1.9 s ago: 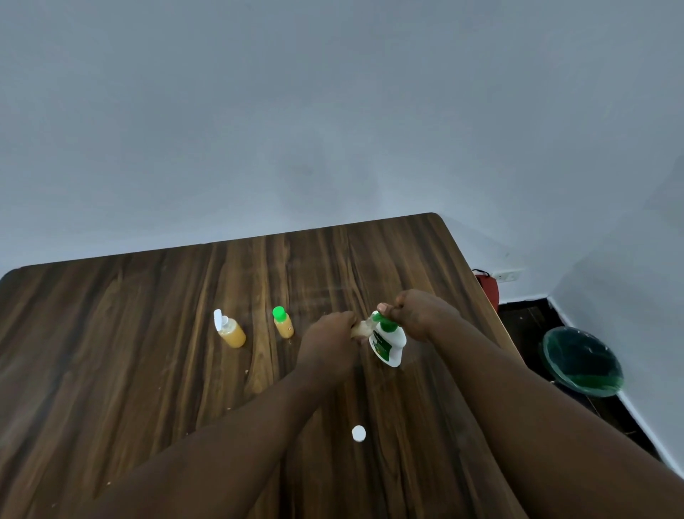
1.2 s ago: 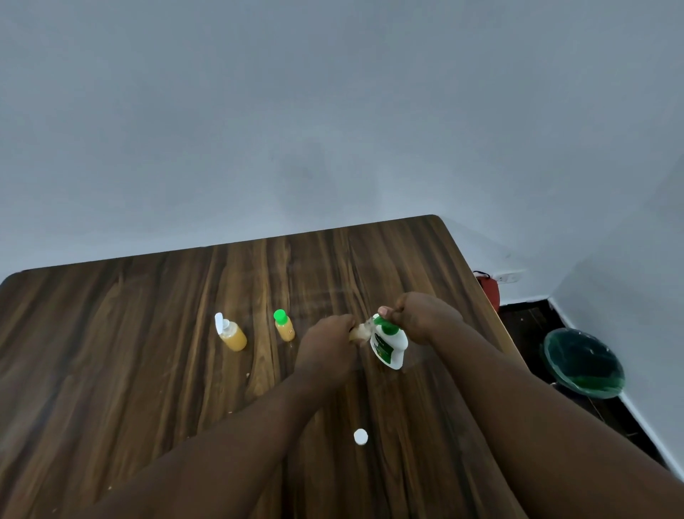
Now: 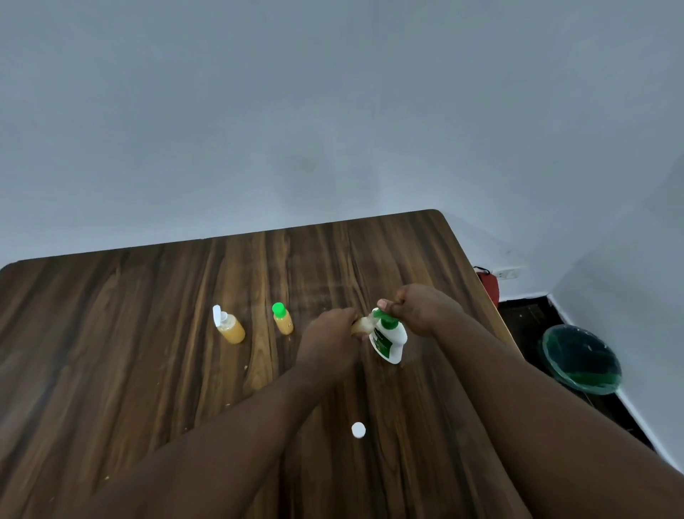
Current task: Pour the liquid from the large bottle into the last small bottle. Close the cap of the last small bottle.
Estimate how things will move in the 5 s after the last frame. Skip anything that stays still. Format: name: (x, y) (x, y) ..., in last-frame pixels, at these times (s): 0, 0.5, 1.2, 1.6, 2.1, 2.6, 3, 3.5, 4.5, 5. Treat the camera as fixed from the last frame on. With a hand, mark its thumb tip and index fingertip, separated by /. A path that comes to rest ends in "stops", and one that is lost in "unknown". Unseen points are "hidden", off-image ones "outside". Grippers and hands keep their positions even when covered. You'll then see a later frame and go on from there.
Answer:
small clear bottle: (361, 326) (361, 327) (362, 327) (362, 326) (361, 327) (362, 326) (362, 327) (361, 327) (303, 387) (191, 393)
small white cap: (358, 430) (358, 430) (358, 430) (358, 430) (358, 430) (358, 430) (358, 430) (358, 430) (338, 458) (165, 384)
large white bottle with green pump: (388, 340) (388, 340) (388, 340) (388, 341) (387, 340) (389, 340) (387, 340) (388, 340) (370, 335) (370, 335)
left hand: (364, 331)/(360, 328) (365, 331)/(362, 328) (365, 331)/(361, 329) (364, 330)/(359, 327) (362, 330)/(359, 331) (365, 330)/(360, 329) (365, 331)/(360, 332) (363, 330)/(359, 332) (306, 391)/(305, 374) (195, 400)/(196, 382)
right hand: (378, 301)/(400, 319) (379, 301)/(400, 319) (379, 300)/(401, 317) (377, 300)/(399, 318) (377, 302)/(398, 318) (379, 301)/(399, 316) (377, 302)/(397, 319) (379, 300)/(398, 317) (335, 450)/(328, 424) (184, 382)/(170, 370)

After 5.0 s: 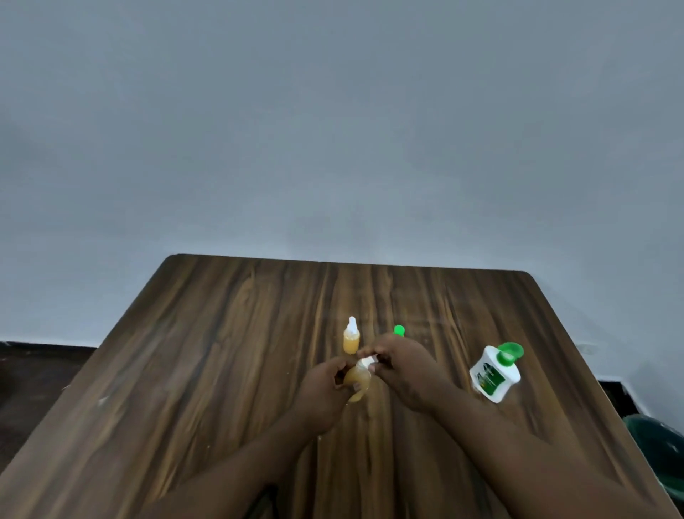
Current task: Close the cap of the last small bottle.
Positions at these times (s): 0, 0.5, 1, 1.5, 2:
small clear bottle: (357, 380) (312, 347) (304, 340) (306, 350) (297, 336)
small white cap: (368, 363) (307, 322) (297, 321) (294, 327) (295, 321)
left hand: (359, 386)/(363, 372) (312, 350)/(315, 341) (307, 340)/(305, 334) (306, 351)/(309, 336) (295, 341)/(296, 329)
right hand: (370, 366)/(358, 356) (296, 331)/(315, 307) (305, 328)/(307, 313) (298, 327)/(306, 325) (323, 388)/(322, 379)

